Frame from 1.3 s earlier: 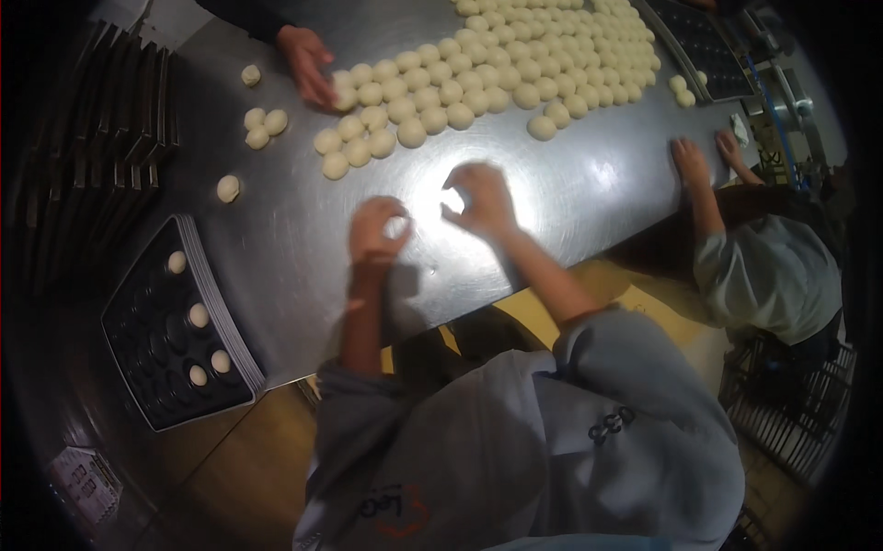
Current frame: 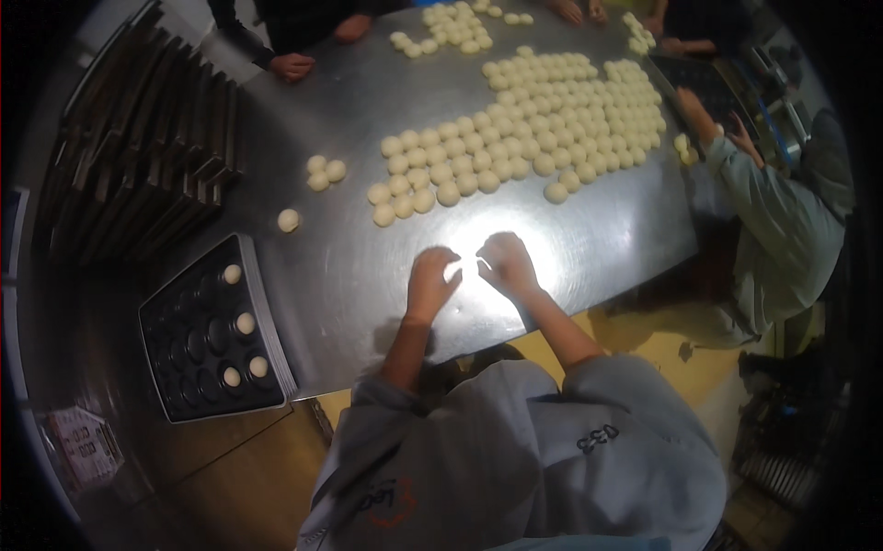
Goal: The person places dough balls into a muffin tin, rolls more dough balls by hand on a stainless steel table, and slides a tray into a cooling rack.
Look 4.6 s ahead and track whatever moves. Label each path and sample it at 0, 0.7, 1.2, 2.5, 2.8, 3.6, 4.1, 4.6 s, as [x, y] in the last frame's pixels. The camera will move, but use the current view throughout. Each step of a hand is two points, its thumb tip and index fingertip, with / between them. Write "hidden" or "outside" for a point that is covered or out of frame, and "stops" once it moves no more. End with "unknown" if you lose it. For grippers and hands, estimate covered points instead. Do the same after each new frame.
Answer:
dough ball: [447, 271] [351, 331] [224, 408] [214, 332] stops
dough ball: hidden [480, 252] [205, 285] stops
dough ball: [384, 215] [384, 215] hidden [379, 217] [353, 334] [370, 318] [397, 282] [408, 283]
dough ball: [403, 207] [403, 207] hidden [396, 204] [496, 280] [513, 270] [464, 256] [473, 311]
left hand: [454, 272]/[452, 259] [354, 346]/[337, 316] [227, 416]/[206, 405] [388, 224]/[381, 204] [358, 323]/[340, 310] [389, 313]/[384, 305] [407, 284]/[404, 280] [426, 303]/[422, 298]
right hand: [486, 262]/[485, 249] [477, 257]/[473, 240] [214, 286]/[205, 273] [403, 216]/[406, 204] [484, 277]/[497, 265] [502, 266]/[501, 258] [464, 267]/[468, 260] [471, 303]/[472, 294]

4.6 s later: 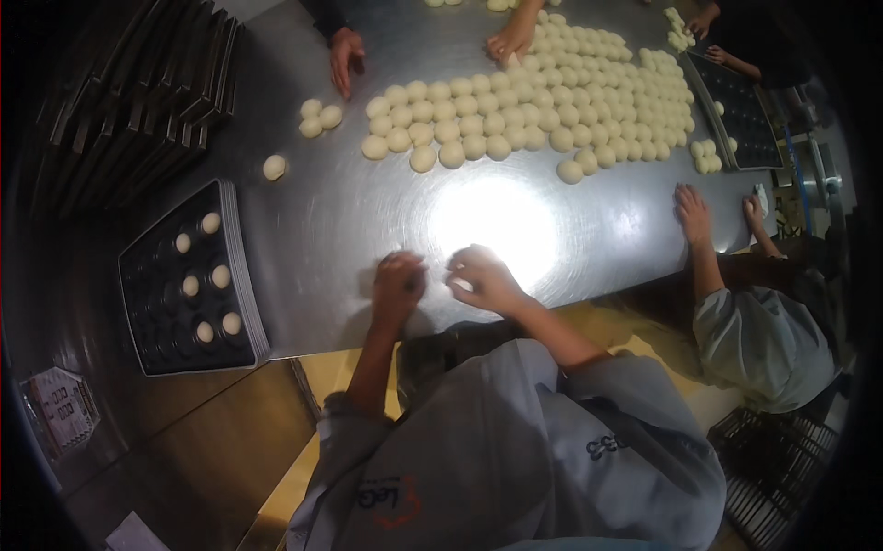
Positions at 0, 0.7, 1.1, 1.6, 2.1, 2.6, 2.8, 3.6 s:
dough ball: [396, 246] [414, 250] [406, 246] [376, 267] [346, 288] [169, 350] [183, 341] [178, 342]
dough ball: [464, 284] [460, 237] [466, 231] [478, 227] [490, 223] [193, 300] [174, 290] [174, 294]
left hand: [414, 269]/[410, 262] [421, 252]/[417, 246] [415, 250]/[414, 243] [421, 272]/[411, 250] [361, 291]/[357, 266] [191, 336]/[176, 331] [206, 327]/[191, 321] [202, 331]/[187, 322]
right hand: [462, 275]/[464, 265] [456, 245]/[460, 239] [464, 237]/[468, 233] [474, 256]/[473, 242] [485, 234]/[486, 218] [201, 306]/[187, 294] [183, 294]/[170, 285] [446, 244]/[453, 218]

